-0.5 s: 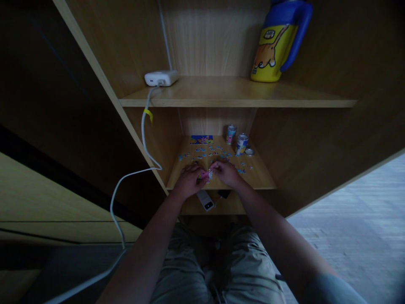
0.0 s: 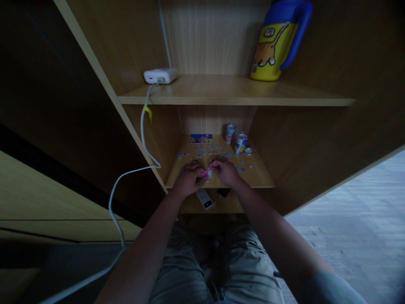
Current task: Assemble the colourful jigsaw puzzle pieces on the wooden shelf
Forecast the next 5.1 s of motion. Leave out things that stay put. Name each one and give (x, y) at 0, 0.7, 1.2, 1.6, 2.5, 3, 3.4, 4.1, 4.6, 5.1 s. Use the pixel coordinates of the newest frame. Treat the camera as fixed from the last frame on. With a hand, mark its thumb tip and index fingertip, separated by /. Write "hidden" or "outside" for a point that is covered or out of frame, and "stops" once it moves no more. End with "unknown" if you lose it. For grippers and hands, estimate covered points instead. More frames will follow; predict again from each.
left hand: (207, 178)/(206, 175) (207, 177)/(207, 174) (207, 178)/(207, 175) (207, 178)/(209, 175) (207, 174)/(204, 168) (207, 174)/(205, 170) (207, 174)/(205, 170) (204, 173)/(204, 169) (203, 171)/(200, 165) (203, 170)/(198, 163)

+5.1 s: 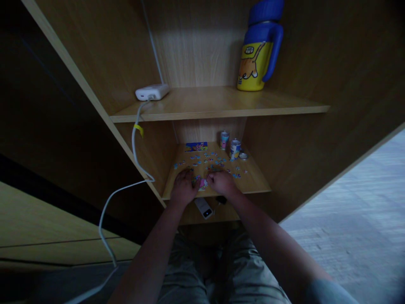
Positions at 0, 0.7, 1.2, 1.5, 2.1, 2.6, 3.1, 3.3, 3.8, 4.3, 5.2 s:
left hand: (199, 179)/(195, 172) (194, 175)/(190, 167) (191, 169)/(186, 163) (189, 166)/(186, 162) (182, 168)/(186, 164) (181, 170)/(185, 164) (181, 169)/(186, 165) (183, 168)/(187, 166) (181, 168)/(183, 161) (189, 163)/(189, 159) (192, 159)/(193, 162)
right hand: (208, 178)/(210, 183) (207, 181)/(210, 184) (228, 165)/(230, 167) (235, 166)/(235, 165) (230, 165)/(231, 163) (230, 165)/(231, 166) (230, 165)/(231, 166) (230, 165)/(231, 166) (233, 162)/(232, 163) (231, 165)/(230, 165) (231, 164)/(230, 166)

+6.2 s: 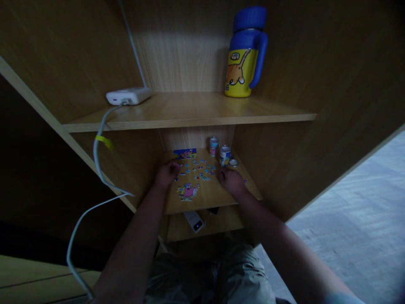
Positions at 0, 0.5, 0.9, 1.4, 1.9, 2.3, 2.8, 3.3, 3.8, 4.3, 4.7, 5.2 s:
small pink and white puzzle piece: (179, 165) (182, 167) (190, 175) (192, 177) (193, 178) (193, 178) (193, 179) stops
left hand: (181, 167)/(180, 169) (183, 169)/(182, 169) (192, 177)/(191, 175) (193, 177)/(193, 176) (194, 178)/(192, 178) (194, 178)/(192, 178) (195, 179)/(193, 179) stops
right hand: (221, 173)/(220, 175) (220, 174)/(220, 175) (213, 179)/(213, 178) (204, 187)/(199, 186) (199, 188)/(200, 185) (197, 187)/(199, 184) (199, 184)/(200, 183) (199, 182)/(198, 180) stops

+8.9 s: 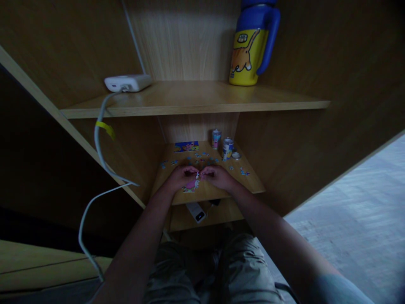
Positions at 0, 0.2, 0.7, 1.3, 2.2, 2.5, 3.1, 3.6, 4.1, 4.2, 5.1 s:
left hand: (199, 176)/(199, 174) (199, 176)/(198, 175) (199, 176)/(199, 176) (198, 177)/(198, 176) (198, 178)/(199, 176) (199, 180)/(199, 177) (198, 178)/(199, 173) (196, 178)/(198, 174) (196, 176)/(198, 174) (195, 175)/(197, 173) (173, 167)/(173, 161)

